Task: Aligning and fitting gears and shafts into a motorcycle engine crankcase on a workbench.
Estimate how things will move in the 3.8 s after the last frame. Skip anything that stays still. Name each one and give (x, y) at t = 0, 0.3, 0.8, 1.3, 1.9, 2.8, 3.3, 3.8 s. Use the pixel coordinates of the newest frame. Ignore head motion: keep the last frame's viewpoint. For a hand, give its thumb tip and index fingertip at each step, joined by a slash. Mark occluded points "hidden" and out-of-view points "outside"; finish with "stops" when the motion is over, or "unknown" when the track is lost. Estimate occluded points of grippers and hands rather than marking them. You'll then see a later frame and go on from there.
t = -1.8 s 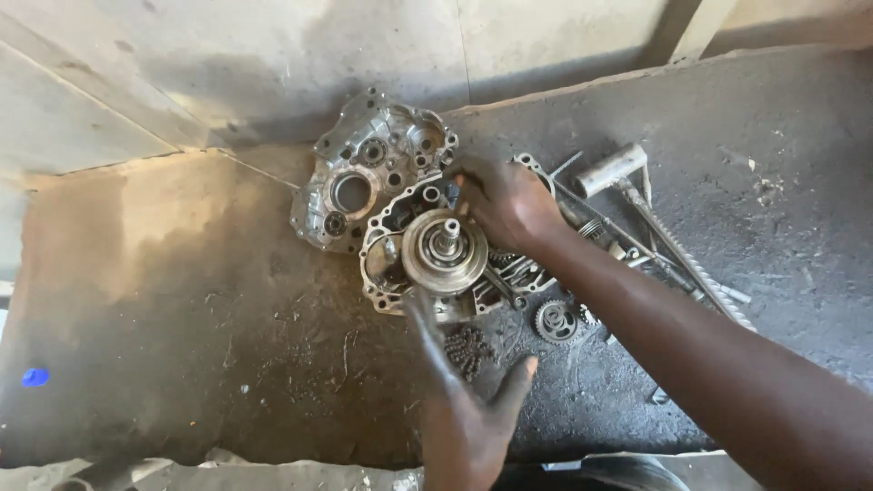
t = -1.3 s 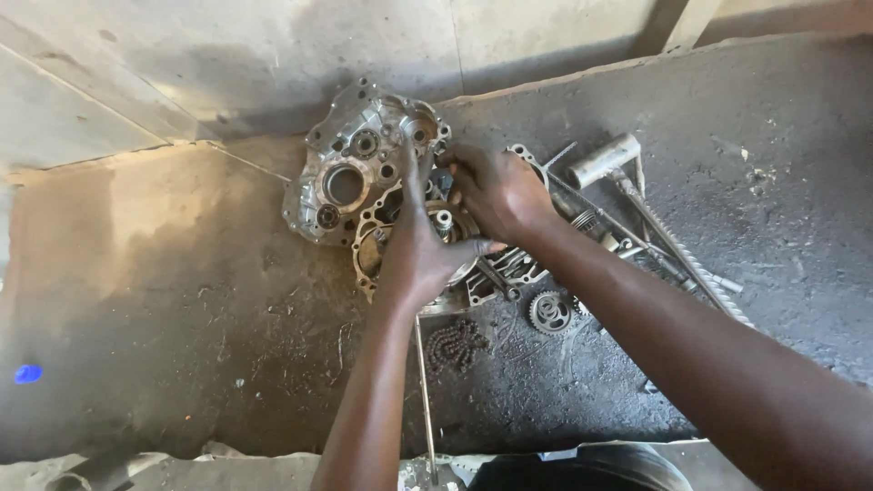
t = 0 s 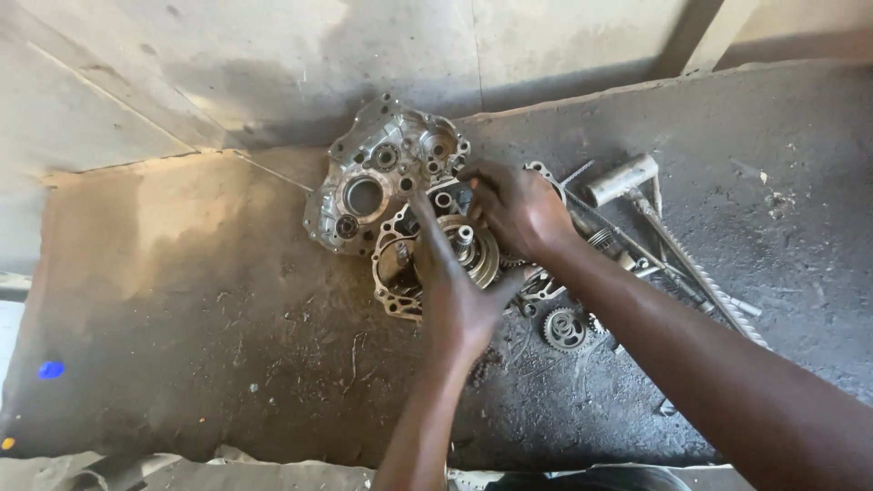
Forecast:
left hand: (523, 274)/(408, 195) (515, 246)/(407, 157) (513, 261)/(387, 184) (545, 321)/(414, 264) (473, 224)/(470, 203) (471, 226)/(465, 207) (475, 222)/(463, 201) (491, 218)/(468, 188)
right hand: (476, 185)/(456, 183) (477, 188)/(457, 185) (477, 184)/(459, 181) (473, 184)/(465, 186) (519, 253)/(531, 245) (521, 258)/(540, 226) (491, 324)/(513, 311) (469, 335)/(467, 363)

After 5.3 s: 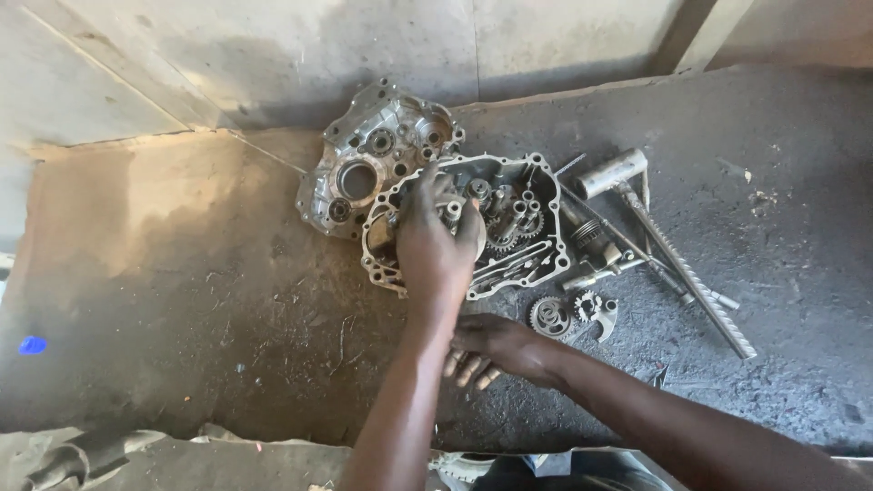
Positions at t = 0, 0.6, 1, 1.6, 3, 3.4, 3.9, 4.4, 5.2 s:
left hand: (472, 203)/(433, 164) (470, 201)/(446, 172) (459, 189)/(453, 179) (448, 187)/(453, 184) (455, 188)/(457, 189) stops
right hand: (436, 332)/(442, 341) (434, 337)/(441, 337) (439, 340)/(440, 334) (430, 342)/(431, 333) (512, 234)/(514, 217) (510, 225)/(508, 231) stops

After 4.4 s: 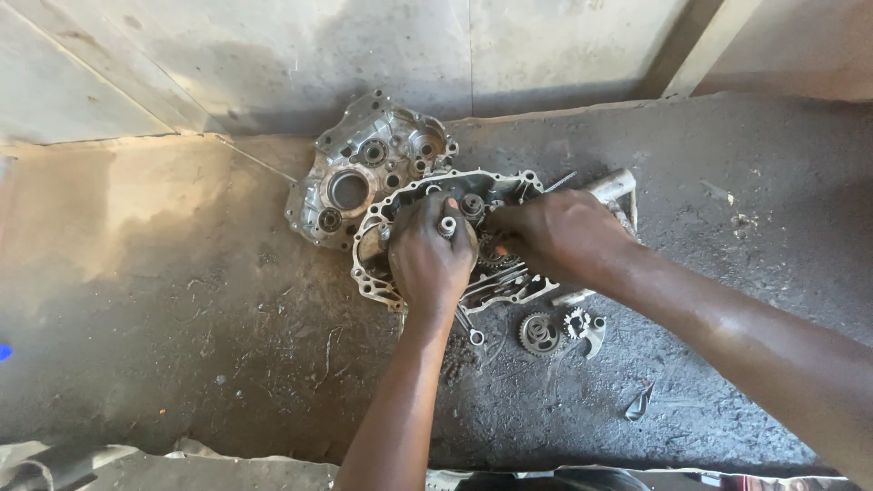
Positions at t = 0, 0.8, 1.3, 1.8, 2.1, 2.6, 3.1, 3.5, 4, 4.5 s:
left hand: (451, 204)/(452, 205) (451, 204)/(451, 204) (450, 205)/(450, 203) (448, 206)/(450, 205) (449, 207)/(450, 204) (446, 205)/(449, 203) (447, 204)/(449, 202) (446, 204)/(448, 202) (453, 207)/(454, 203) (464, 217)/(470, 211)
right hand: (508, 245)/(498, 244) (505, 247)/(504, 243) (509, 246)/(501, 245) (506, 248)/(499, 247) (503, 251)/(506, 238) (496, 244)/(501, 241) (491, 237)/(499, 239) (498, 245)/(497, 241) stops

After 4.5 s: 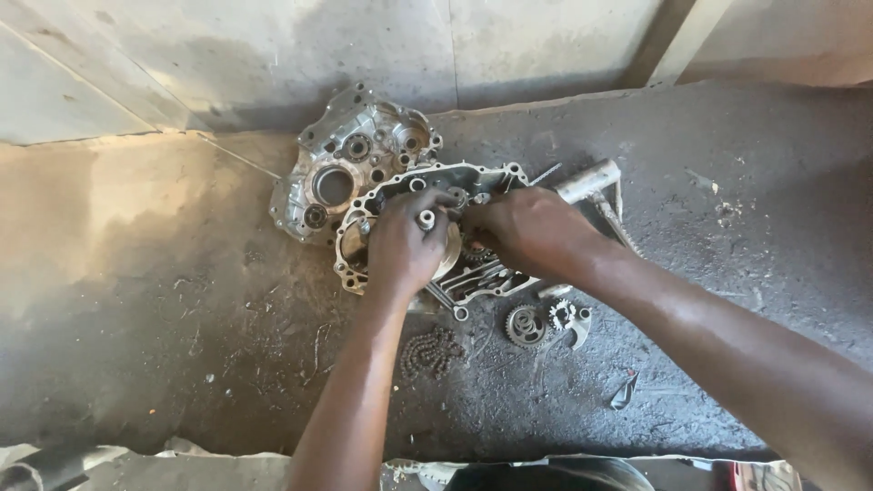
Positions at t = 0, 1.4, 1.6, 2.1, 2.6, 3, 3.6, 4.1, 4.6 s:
left hand: (446, 211)/(452, 205) (438, 198)/(439, 204) stops
right hand: (480, 238)/(475, 242) (485, 239)/(481, 239) (483, 243)/(480, 240) (474, 237)/(476, 235) (474, 238)/(481, 235) (475, 240)/(482, 234) (539, 234)/(526, 212) (510, 238)/(508, 228) (513, 230)/(516, 238)

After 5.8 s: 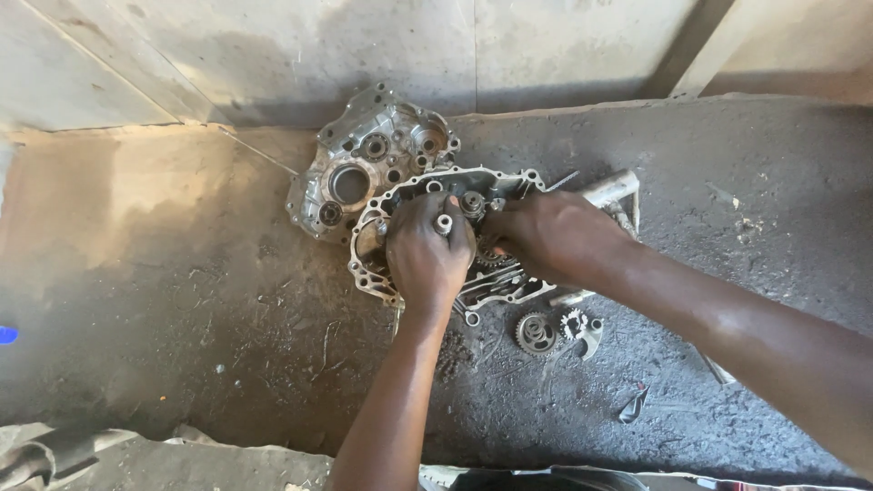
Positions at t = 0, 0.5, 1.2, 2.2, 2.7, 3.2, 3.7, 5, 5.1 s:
right hand: (505, 245)/(500, 250) (504, 242)/(499, 250) (502, 245)/(496, 253) (505, 245)/(497, 256) (501, 244)/(491, 249) (471, 214)/(466, 194) (474, 214)/(475, 203) (498, 199)/(490, 197) (503, 219)/(493, 215)

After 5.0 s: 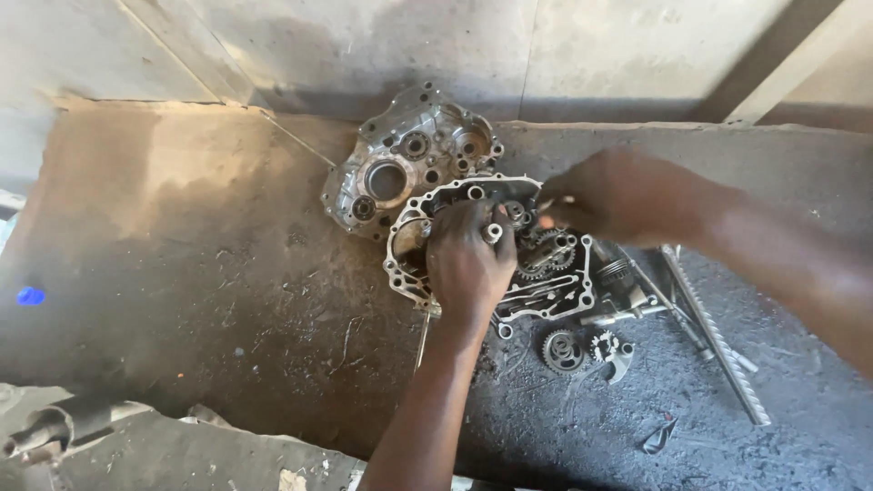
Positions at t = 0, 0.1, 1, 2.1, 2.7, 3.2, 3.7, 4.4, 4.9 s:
right hand: (549, 212)/(538, 207) (552, 231)/(539, 226) (550, 255)/(541, 263) (519, 228)/(505, 212) (518, 213)/(506, 194) (547, 265)/(546, 253) (547, 255)/(542, 257) (542, 201)/(538, 204) (529, 207)/(531, 207)

